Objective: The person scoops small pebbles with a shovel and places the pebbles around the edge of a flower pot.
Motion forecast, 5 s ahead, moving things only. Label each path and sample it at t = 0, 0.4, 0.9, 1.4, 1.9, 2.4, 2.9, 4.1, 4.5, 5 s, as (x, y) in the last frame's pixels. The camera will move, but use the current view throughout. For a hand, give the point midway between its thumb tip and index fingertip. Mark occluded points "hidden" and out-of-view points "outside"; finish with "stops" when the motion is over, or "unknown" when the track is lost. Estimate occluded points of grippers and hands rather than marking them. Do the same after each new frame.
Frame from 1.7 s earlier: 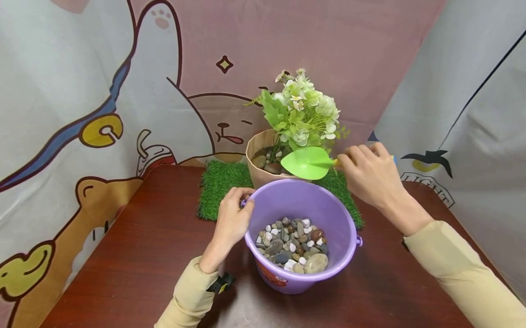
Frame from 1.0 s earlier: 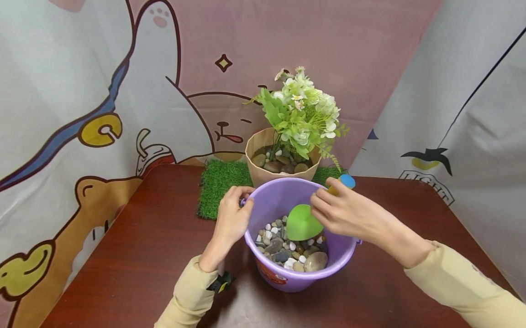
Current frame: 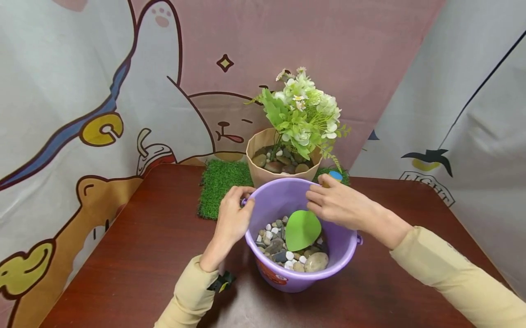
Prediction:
green toy shovel with yellow and blue handle: (305, 227) (299, 228) (302, 227) (304, 235) (300, 243) (299, 245) (300, 242) (313, 178) (311, 159) (306, 157)
scoopful of small pebbles: hidden hidden hidden hidden hidden (281, 261) (282, 258) (289, 183) (286, 159) (279, 163)
right hand: (322, 206) (314, 210) (318, 209) (319, 212) (310, 228) (312, 229) (314, 225) (337, 170) (335, 154) (329, 150)

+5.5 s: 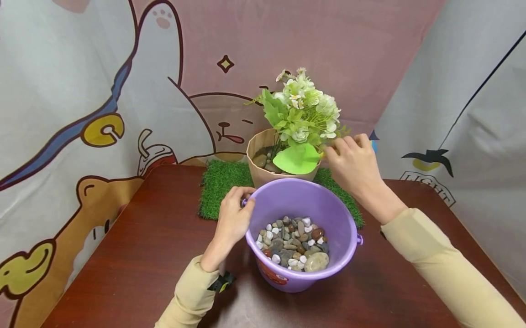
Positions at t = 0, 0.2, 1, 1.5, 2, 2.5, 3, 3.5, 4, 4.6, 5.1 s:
green toy shovel with yellow and blue handle: (304, 159) (307, 168) (293, 227) (289, 240) (294, 240) stops
beige flower pot with white and green flowers: (284, 157) (284, 157) (284, 157) (284, 157) (284, 157) (284, 157) (284, 157) (284, 157) (274, 148) stops
left hand: (260, 195) (260, 194) (260, 194) (260, 195) (258, 181) (260, 159) (262, 168) (261, 166) (249, 154) stops
right hand: (336, 150) (338, 163) (326, 223) (312, 234) (326, 183) (320, 165) (321, 169) (321, 169) (312, 160) stops

